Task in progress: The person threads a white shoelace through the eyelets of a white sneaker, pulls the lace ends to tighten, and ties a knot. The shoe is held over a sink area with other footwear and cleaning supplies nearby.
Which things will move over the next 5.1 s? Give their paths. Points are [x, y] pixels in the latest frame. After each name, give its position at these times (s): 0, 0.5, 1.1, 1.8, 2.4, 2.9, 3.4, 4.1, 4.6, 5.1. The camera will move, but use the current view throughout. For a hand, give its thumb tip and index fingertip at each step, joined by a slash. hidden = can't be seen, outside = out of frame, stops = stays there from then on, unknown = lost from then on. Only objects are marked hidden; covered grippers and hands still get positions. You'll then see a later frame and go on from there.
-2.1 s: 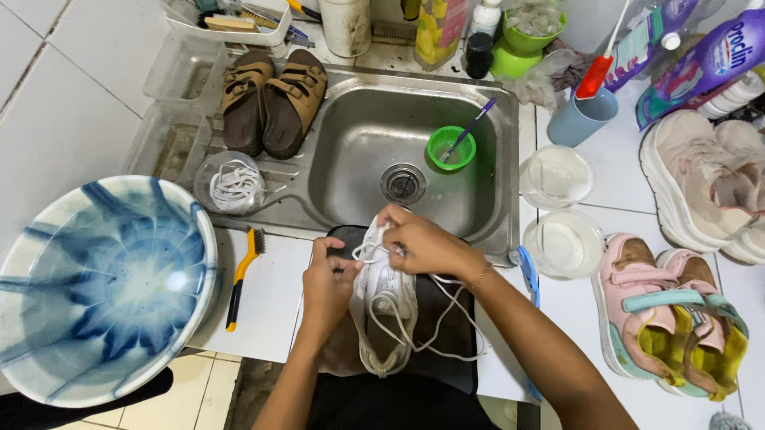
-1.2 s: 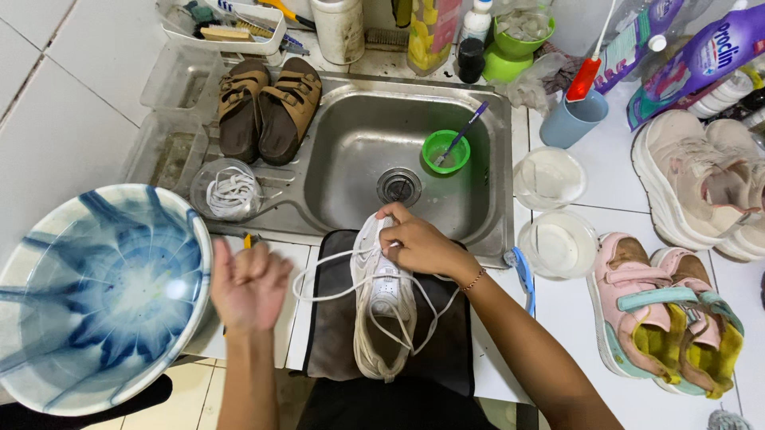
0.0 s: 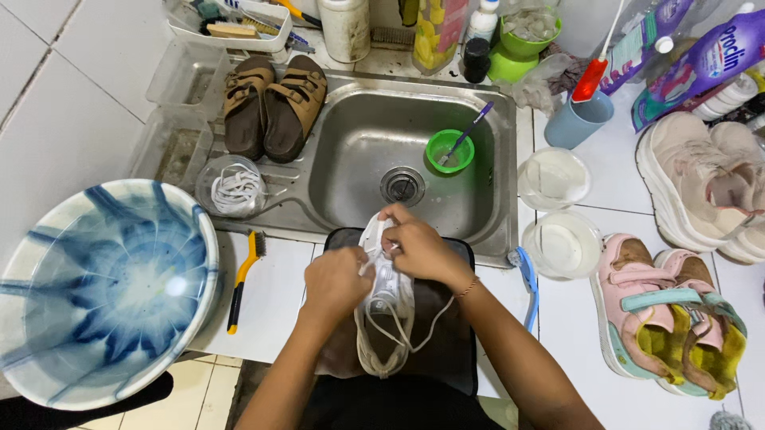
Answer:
white sneaker: [385, 299] [384, 297] [386, 295] [385, 293] [381, 294] [390, 293] [364, 294] [320, 294] [369, 294] [383, 295]
white shoelace: [377, 272] [382, 279] [392, 259] [418, 278] [384, 293] [416, 286] [406, 307] [350, 310] [393, 303] [392, 303]
left hand: [371, 269]/[365, 265] [371, 260]/[361, 267] [363, 251]/[359, 257] [358, 253]/[357, 253] [360, 254]/[360, 256] [369, 253]/[370, 255] [339, 239]/[326, 221] [312, 265]/[303, 226] [355, 252]/[363, 238] [366, 254]/[383, 238]
right hand: [386, 257]/[392, 257] [381, 255]/[386, 250] [404, 261]/[408, 259] [459, 320]/[468, 328] [394, 269]/[395, 262] [436, 332]/[448, 336] [354, 245]/[360, 243] [314, 261]/[314, 254] [363, 251]/[365, 248] [396, 387]/[409, 389]

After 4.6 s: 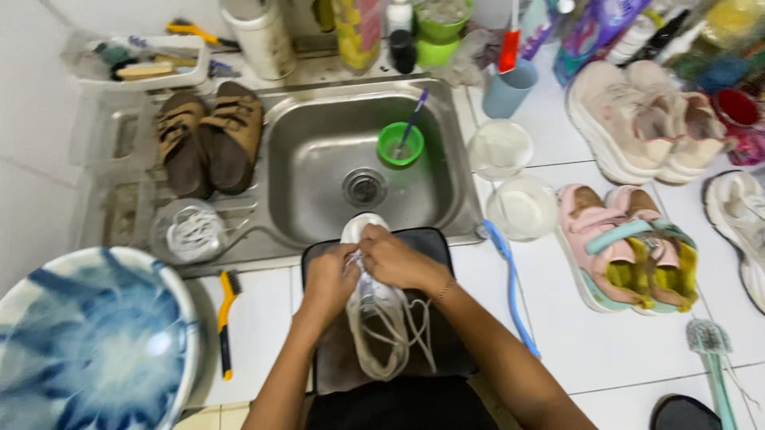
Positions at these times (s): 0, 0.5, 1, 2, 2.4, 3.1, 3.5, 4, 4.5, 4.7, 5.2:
white sneaker: [375, 301] [390, 299] [393, 302] [392, 303] [391, 302] [392, 303] stops
white shoelace: [400, 305] [409, 303] [411, 323] [423, 329] [423, 319] [426, 322] [431, 325] [430, 326] [429, 329] [430, 328] [429, 321]
left hand: [353, 263]/[358, 248] [366, 263]/[379, 245] [384, 263]/[375, 267] [394, 256]/[391, 252] [372, 265]/[390, 259] [397, 262]/[386, 262] [384, 247]/[386, 248] [394, 251]/[396, 252] [400, 262]/[405, 249] [388, 240]/[391, 240] [403, 256]/[405, 243]
right hand: [361, 261]/[362, 258] [431, 381]/[443, 381] [397, 259]/[411, 262] [401, 261]/[409, 249] [410, 257]/[413, 247] [407, 261]/[412, 257] [415, 260]/[418, 264] stops

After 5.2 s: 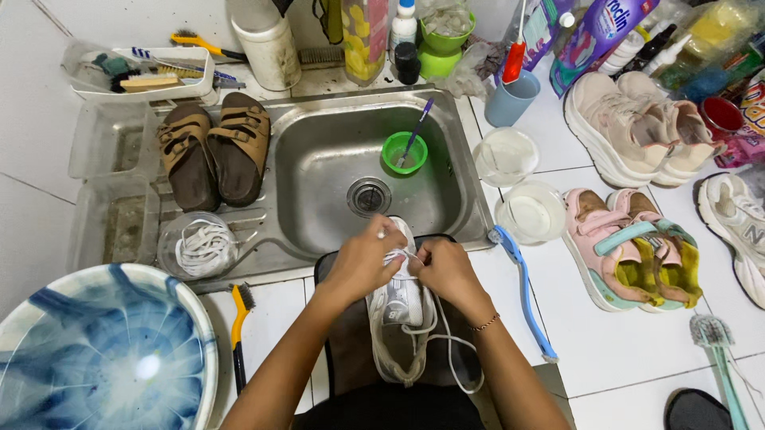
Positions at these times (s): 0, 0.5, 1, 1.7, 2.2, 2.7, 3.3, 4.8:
white shoelace: [433, 322] [405, 251] [417, 272] [424, 290] [424, 289] [443, 327] [427, 300] [434, 302]
left hand: [400, 259]/[401, 245] [360, 220]/[360, 222] [398, 264]/[418, 239] [398, 252]/[402, 253] [400, 250]/[400, 255] [411, 258]/[411, 257] [402, 257]/[403, 257] [394, 261]/[389, 267]
right hand: [412, 263]/[419, 268] [419, 263]/[427, 267] [413, 264]/[423, 261] [416, 259]/[422, 253] [417, 261]/[419, 255] [419, 263]/[421, 257] [416, 257]/[421, 253] [415, 255]/[410, 247]

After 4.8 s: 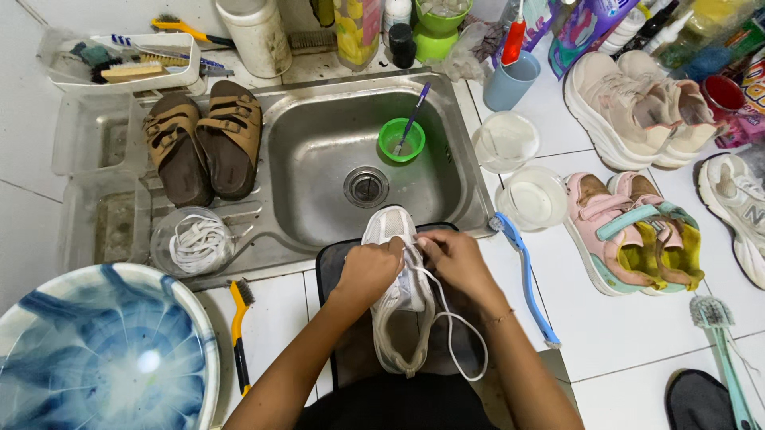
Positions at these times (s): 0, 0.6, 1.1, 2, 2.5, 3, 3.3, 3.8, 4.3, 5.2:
white sneaker: [400, 293] [398, 287] [401, 289] [406, 311] [411, 296] [388, 298] [384, 299] [379, 302] [408, 344] [408, 344]
white shoelace: [436, 293] [431, 292] [428, 286] [431, 282] [445, 236] [509, 234] [424, 251] [468, 197] [571, 182] [425, 233]
left hand: [395, 252]/[389, 258] [399, 252]/[393, 253] [395, 257]/[389, 258] [398, 275]/[403, 249] [411, 274]/[400, 235] [362, 286]/[362, 247] [362, 287]/[364, 249] [363, 288]/[348, 238] [489, 288]/[499, 222] [379, 193]/[387, 192]
right hand: [416, 245]/[410, 237] [417, 234]/[419, 235] [422, 253]/[424, 239] [418, 227]/[411, 223] [511, 170]/[504, 172] outside [400, 239]/[391, 227] [479, 153]/[482, 142] [666, 107]/[650, 115] [433, 254]/[415, 218]

